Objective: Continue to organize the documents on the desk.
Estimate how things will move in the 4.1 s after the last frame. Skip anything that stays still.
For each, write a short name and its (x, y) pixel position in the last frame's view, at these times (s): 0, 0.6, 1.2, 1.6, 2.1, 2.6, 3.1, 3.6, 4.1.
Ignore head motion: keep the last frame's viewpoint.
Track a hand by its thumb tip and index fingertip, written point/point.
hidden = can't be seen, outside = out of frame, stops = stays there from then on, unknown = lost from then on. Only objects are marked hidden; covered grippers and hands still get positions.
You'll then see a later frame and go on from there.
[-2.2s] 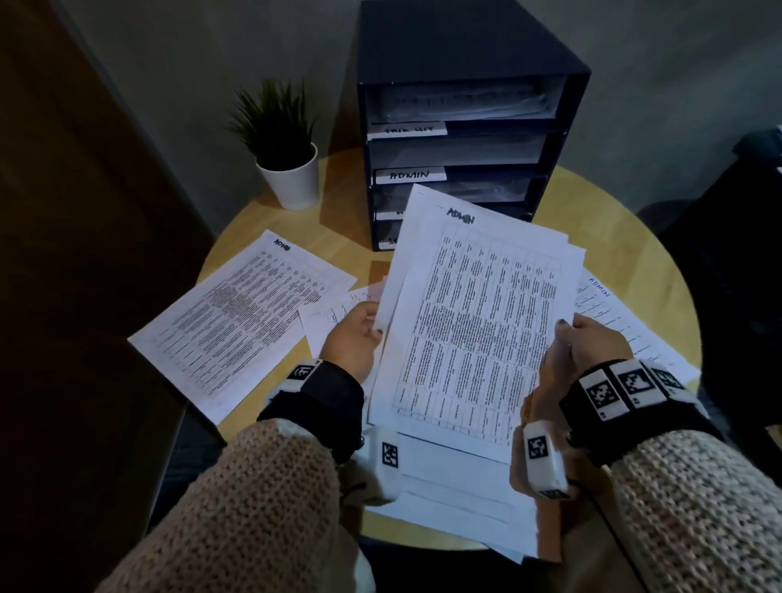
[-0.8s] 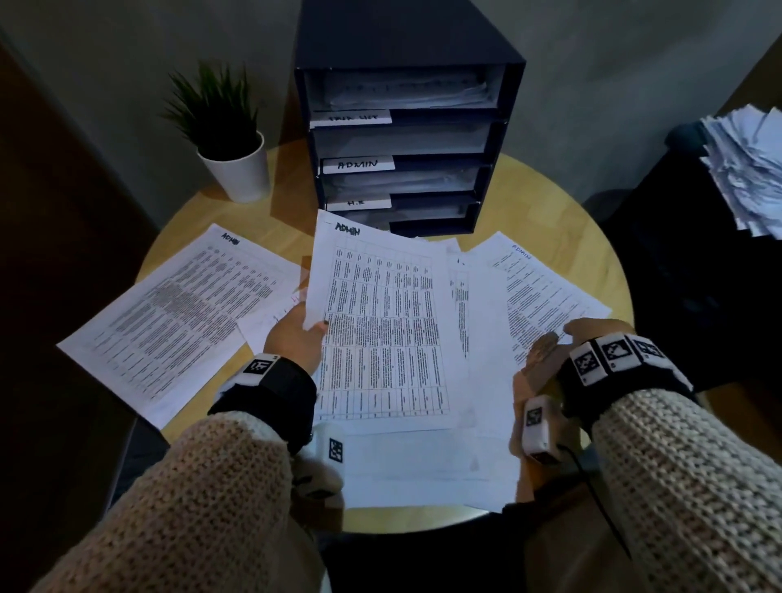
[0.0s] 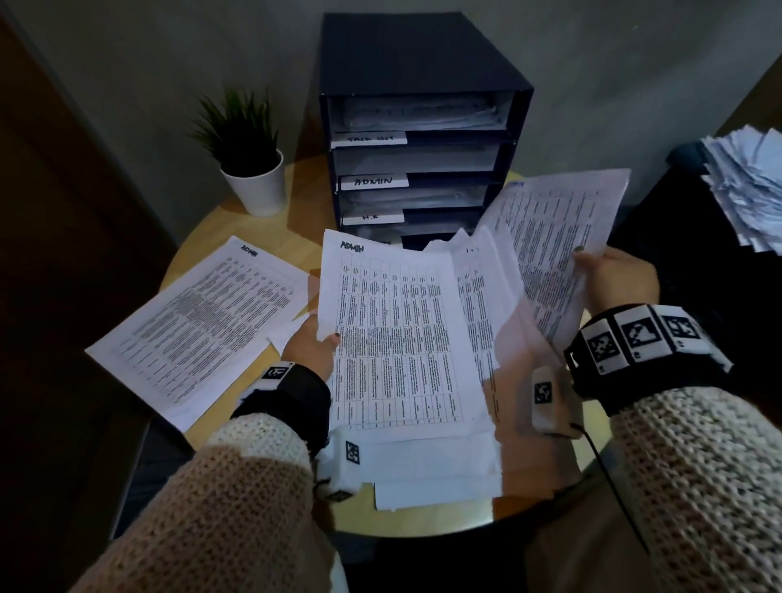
stack of printed ADMIN papers: (397, 342) (381, 330) (323, 267) (435, 347) (440, 344) (489, 377) (479, 368) stops
ADMIN sheet with red I.T. mark: (550, 251) (544, 208) (458, 270) (441, 317) (442, 321) (489, 354) (482, 345) stops
printed sheet with black ADMIN heading: hidden hidden hidden hidden hidden (384, 328) (384, 328) (378, 318) (367, 297)
left hand: (335, 331)/(321, 314) (316, 323)/(312, 308) (342, 302)/(340, 291) (358, 305)/(359, 285) (374, 327)/(380, 306) (383, 354)/(366, 329) (348, 348)/(346, 324) (367, 340)/(367, 325) (322, 313)/(317, 275)
right hand: (577, 250)/(572, 249) (620, 174)/(613, 200) (545, 187)/(537, 199) (518, 261)/(509, 268) (495, 306)/(510, 309) (546, 344)/(555, 340) (537, 333)/(560, 339) (532, 337)/(555, 341) (530, 332)/(554, 335)

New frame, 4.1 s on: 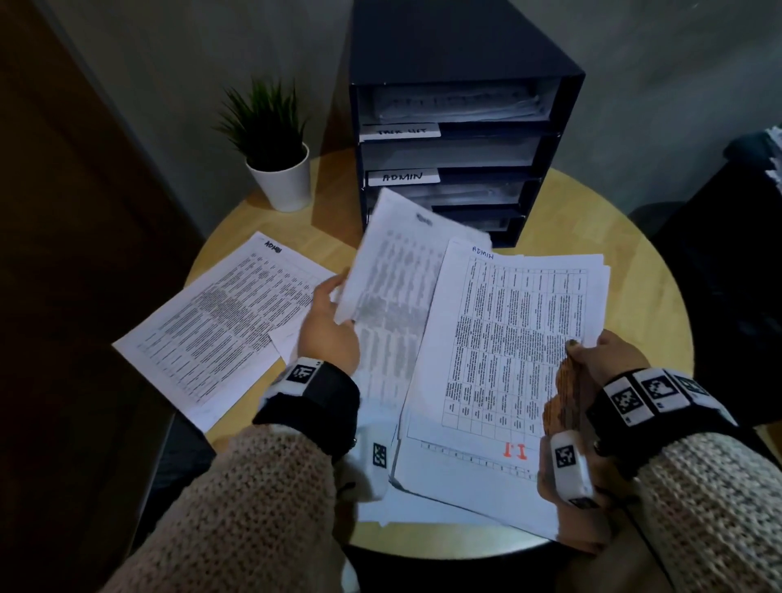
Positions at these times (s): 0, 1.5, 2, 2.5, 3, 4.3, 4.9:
stack of printed ADMIN papers: (507, 381) (574, 288) (482, 357) (498, 370) (506, 365) (489, 370) (503, 383)
printed sheet with black ADMIN heading: (397, 306) (444, 283) (479, 332) (498, 349) (506, 341) hidden hidden
printed sheet with blue ADMIN heading: hidden hidden (373, 285) (395, 310) (379, 268) (488, 346) (500, 358)
ADMIN sheet with red TASK LIST mark: hidden hidden hidden hidden hidden (385, 287) (406, 316)
left hand: (345, 315)/(341, 274) (358, 292)/(361, 267) (399, 323)/(394, 313) (383, 326)/(365, 314) (309, 276)/(314, 269) (412, 330)/(409, 290) (380, 322)/(380, 318)
right hand: (567, 341)/(593, 344) (564, 317)/(559, 305) (573, 290)/(541, 315) (559, 349)/(584, 358) (564, 347)/(591, 357) (545, 323)/(556, 336) (570, 354)/(594, 365)

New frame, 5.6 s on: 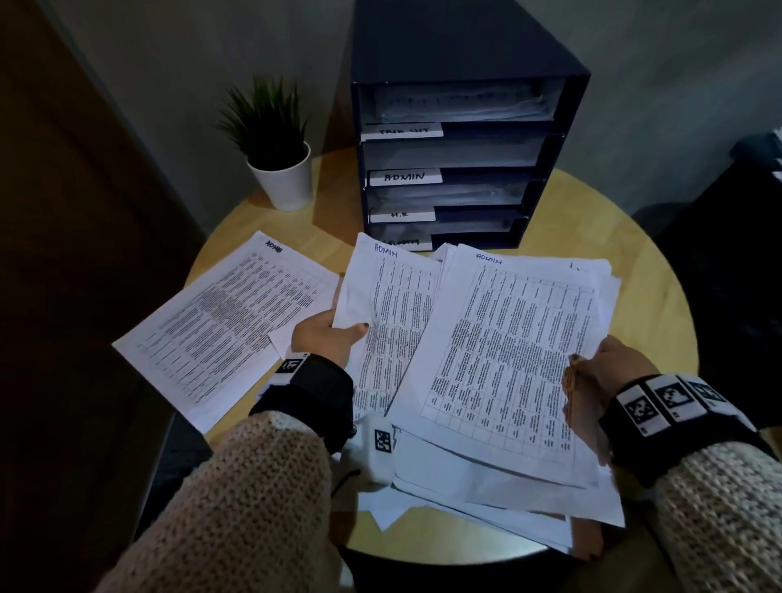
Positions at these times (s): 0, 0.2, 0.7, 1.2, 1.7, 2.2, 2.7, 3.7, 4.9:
stack of printed ADMIN papers: (507, 385) (507, 385) (510, 381) (546, 398) (490, 384) (507, 407) (516, 409) (512, 399) (508, 389)
printed sheet with blue ADMIN heading: (503, 361) (504, 356) (506, 356) (548, 368) hidden hidden hidden hidden hidden
ADMIN sheet with red TASK LIST mark: (389, 328) (391, 324) (335, 240) (437, 288) (484, 360) (506, 382) (516, 385) (512, 378) (508, 368)
printed sheet with blue ADMIN heading: hidden hidden hidden hidden hidden hidden hidden (412, 314) (395, 287)
left hand: (364, 322)/(358, 320) (353, 315)/(342, 301) (240, 215)/(235, 196) (337, 236)/(333, 221) (404, 307)/(398, 291) (402, 339)/(407, 338) (397, 328)/(408, 320) (381, 334)/(378, 317) (375, 299)/(375, 303)
right hand: (572, 356)/(596, 366) (575, 354)/(602, 364) (577, 354)/(602, 364) (560, 347)/(586, 347) (552, 348)/(536, 327) (567, 370)/(580, 369) (580, 372)/(603, 381) (572, 362)/(592, 371) (562, 354)/(561, 340)

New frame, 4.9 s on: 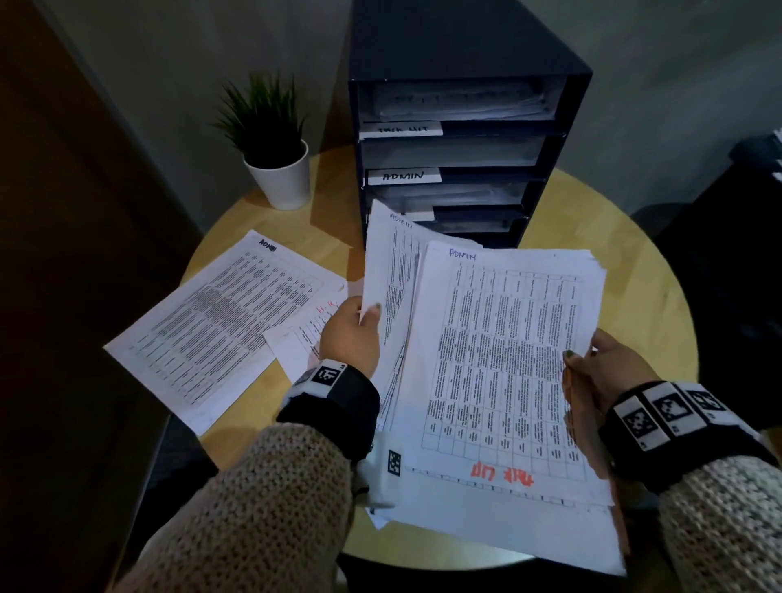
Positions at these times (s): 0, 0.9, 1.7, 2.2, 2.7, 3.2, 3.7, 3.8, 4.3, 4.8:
stack of printed ADMIN papers: (507, 391) (509, 430) (483, 379) (486, 397) (495, 396) stops
ADMIN sheet with red TASK LIST mark: (507, 369) (509, 424) hidden hidden hidden hidden hidden hidden hidden hidden
printed sheet with blue ADMIN heading: (393, 287) (423, 177) (483, 347) (483, 366) (495, 365) (498, 366) stops
printed sheet with red H.R. mark: (299, 336) (299, 336) (299, 336) (350, 324) (347, 339) (409, 316) (415, 310) (425, 310) (438, 321) (442, 317)
bunch of white printed sheets: hidden hidden hidden hidden hidden (363, 300) (367, 304) (363, 304) (372, 304) (386, 287)
left hand: (373, 300)/(373, 304) (281, 163)/(293, 177) (391, 333)/(377, 309) (356, 339)/(344, 328) (315, 331)/(302, 333) (382, 330)/(402, 327) (384, 344)/(350, 294) (390, 347)/(366, 298) (411, 344)/(415, 314) (403, 338)/(409, 317)
right hand: (561, 356)/(560, 342) (567, 350)/(560, 333) (563, 331)/(549, 317) (540, 372)/(540, 355) (542, 367)/(546, 355) (551, 366)/(554, 355) stops

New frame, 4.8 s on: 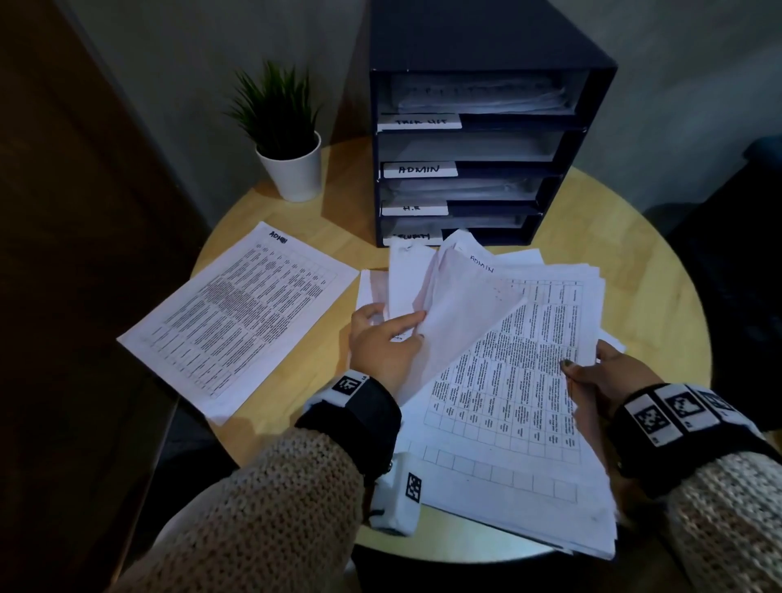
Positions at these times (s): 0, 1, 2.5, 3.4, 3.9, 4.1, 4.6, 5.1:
stack of printed ADMIN papers: (511, 391) (508, 386) (503, 391) (521, 422) (529, 380) (536, 367) (539, 369) (525, 386)
printed sheet with blue ADMIN heading: (513, 363) (508, 356) (510, 363) (554, 358) (532, 350) (540, 338) (542, 335) (528, 358)
printed sheet with red H.R. mark: (462, 312) (415, 306) (386, 279) stops
bunch of white printed sheets: (401, 281) (382, 293) (400, 201) (423, 327) (356, 321) (328, 312) (369, 338) (376, 391)
printed sheet with bold ADMIN heading: hidden hidden hidden (415, 313) (356, 314) (328, 303) (374, 325) (387, 365)
left hand: (417, 332)/(423, 312) (386, 336)/(387, 326) (334, 229)/(333, 173) (319, 286)/(315, 271) (249, 292)/(242, 254) (212, 272)/(222, 243) (330, 266)/(348, 248) (305, 324)/(314, 327)
right hand: (560, 364)/(562, 351) (555, 364)/(558, 349) (566, 367)/(582, 355) (568, 369)/(578, 352) (592, 355)/(594, 336) (598, 357)/(607, 333) (589, 334)/(585, 322) (589, 366)/(586, 348)

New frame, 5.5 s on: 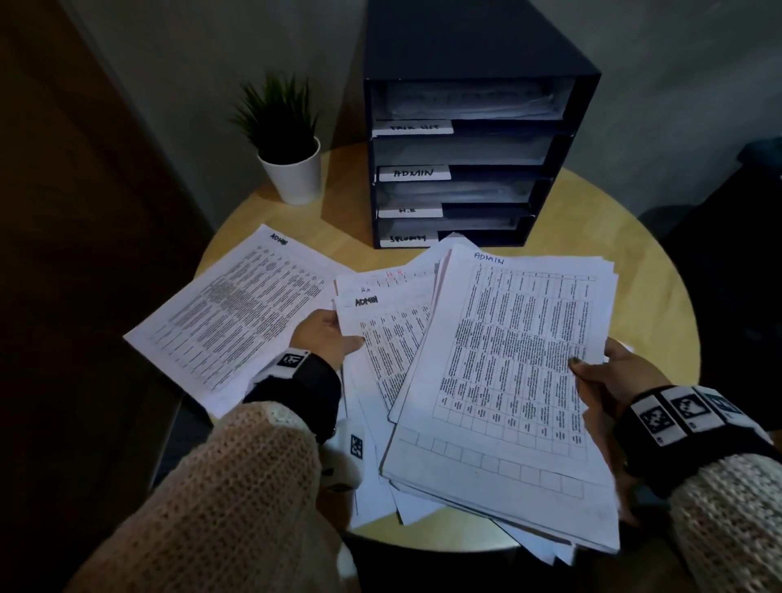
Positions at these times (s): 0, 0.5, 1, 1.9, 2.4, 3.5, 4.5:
stack of printed ADMIN papers: (513, 381) (512, 384) (511, 383) (498, 380) (473, 385) (502, 392) (498, 390)
printed sheet with blue ADMIN heading: (518, 355) (515, 356) (513, 353) (563, 306) hidden hidden hidden
bunch of white printed sheets: (373, 385) (365, 371) stops
printed sheet with bold ADMIN heading: (389, 348) (402, 331) (388, 323) (449, 342) (470, 365) (498, 366) (495, 363)
printed sheet with bold ADMIN heading: (232, 314) (232, 314) (232, 314) (232, 314) (232, 314) (230, 314) (285, 318)
left hand: (362, 338)/(348, 326) (372, 338)/(396, 281) (338, 275)/(336, 265) (365, 229)/(362, 236) (400, 275)/(388, 261) (307, 327)/(291, 305) (261, 298)/(242, 300)
right hand: (572, 363)/(572, 347) (569, 363)/(568, 348) (572, 362)/(569, 345) (547, 356)/(538, 323) (541, 331)/(533, 334) (558, 373)/(556, 351) (552, 366)/(565, 371)

